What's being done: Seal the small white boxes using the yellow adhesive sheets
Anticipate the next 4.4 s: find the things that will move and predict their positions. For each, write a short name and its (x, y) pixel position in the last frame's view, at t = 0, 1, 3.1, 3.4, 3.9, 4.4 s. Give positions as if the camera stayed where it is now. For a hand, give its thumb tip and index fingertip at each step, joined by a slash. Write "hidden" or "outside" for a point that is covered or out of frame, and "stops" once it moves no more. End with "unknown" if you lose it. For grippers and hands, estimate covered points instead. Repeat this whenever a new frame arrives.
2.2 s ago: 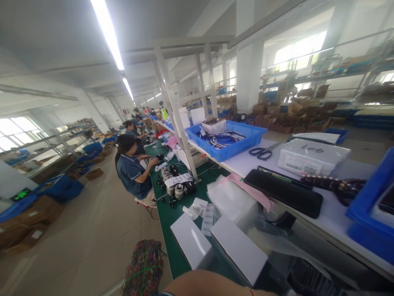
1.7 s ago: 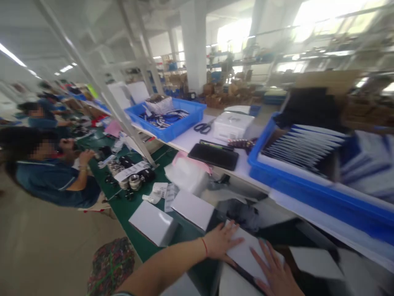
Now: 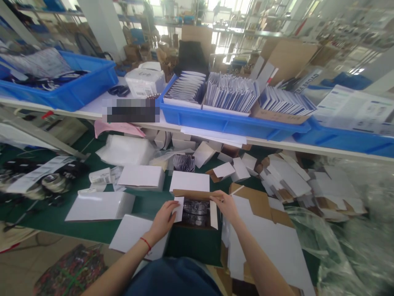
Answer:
small white cardboard box: (100, 206) (100, 206) (100, 206) (100, 206) (100, 206) (94, 211)
left hand: (174, 212)/(180, 206) (182, 207)/(175, 192) (184, 231)/(188, 207) (182, 233)/(188, 205) (180, 220)/(189, 206) (96, 213)/(89, 207)

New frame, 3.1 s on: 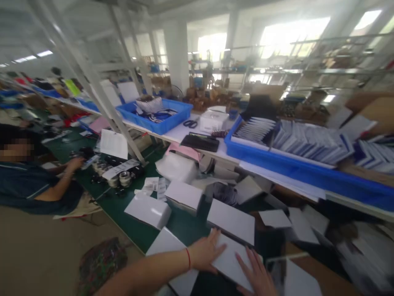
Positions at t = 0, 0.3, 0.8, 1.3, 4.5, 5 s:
small white cardboard box: (148, 210) (148, 210) (148, 210) (148, 211) (162, 207) (162, 207)
left hand: (219, 277)/(227, 247) (216, 278)/(227, 244) (215, 258)/(228, 246) (149, 213)/(145, 204) unknown

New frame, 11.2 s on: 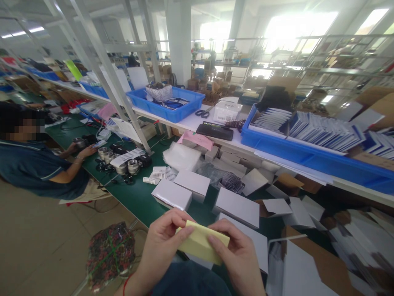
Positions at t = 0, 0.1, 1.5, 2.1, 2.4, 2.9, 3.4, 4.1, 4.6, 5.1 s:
yellow adhesive sheet: (202, 242) (202, 239) (203, 242) (202, 248) (201, 249) (198, 245) (208, 215) (199, 235) (201, 240) (195, 186)
small clear seal sticker: hidden hidden hidden hidden hidden hidden hidden hidden (211, 207) (254, 220)
left hand: (192, 225)/(183, 236) (192, 224)/(183, 235) (201, 231)/(194, 230) (200, 229)/(192, 237) (196, 228)/(192, 238) (192, 222)/(189, 231) (196, 226)/(194, 211) (192, 210)/(191, 218) (201, 209)/(199, 213) (193, 177)/(193, 178)
right hand: (209, 234)/(209, 236) (207, 236)/(207, 238) (205, 231)/(207, 238) (207, 231)/(208, 240) (207, 232)/(208, 238) (206, 229)/(208, 235) (205, 220)/(204, 219) (210, 207)/(208, 201) (215, 208)/(211, 210) (254, 217)/(255, 220)

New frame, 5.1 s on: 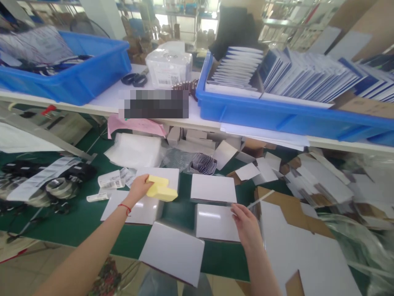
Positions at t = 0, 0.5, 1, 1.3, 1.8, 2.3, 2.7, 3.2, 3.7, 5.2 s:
yellow adhesive sheet: (161, 188) (159, 180) stops
small clear seal sticker: (233, 209) (232, 201) (247, 192) (239, 180) (227, 181) (225, 190) (219, 190) (219, 190) (219, 191) hidden
left hand: (153, 182)/(153, 182) (202, 197)/(205, 197) (204, 199)/(204, 196) (211, 194)/(209, 187) (215, 197)/(214, 185) (216, 193)/(216, 185) stops
right hand: (232, 206)/(233, 206) (238, 200)/(236, 201) (251, 193)/(250, 194) (246, 181)/(246, 183) (230, 185)/(231, 188) (225, 189)/(227, 190) (220, 190)/(222, 192) (221, 190)/(222, 192) (219, 189)/(224, 185) (219, 190)/(220, 193)

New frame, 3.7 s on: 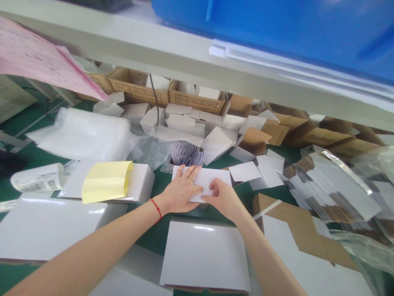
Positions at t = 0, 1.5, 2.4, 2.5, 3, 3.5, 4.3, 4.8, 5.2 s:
right hand: (204, 199)/(211, 194) (204, 201)/(204, 206) (201, 202)/(204, 205) (201, 202)/(204, 206) (205, 202)/(207, 207) (207, 202)/(205, 211) (205, 203)/(205, 214) (204, 203)/(203, 212) (205, 204)/(201, 207)

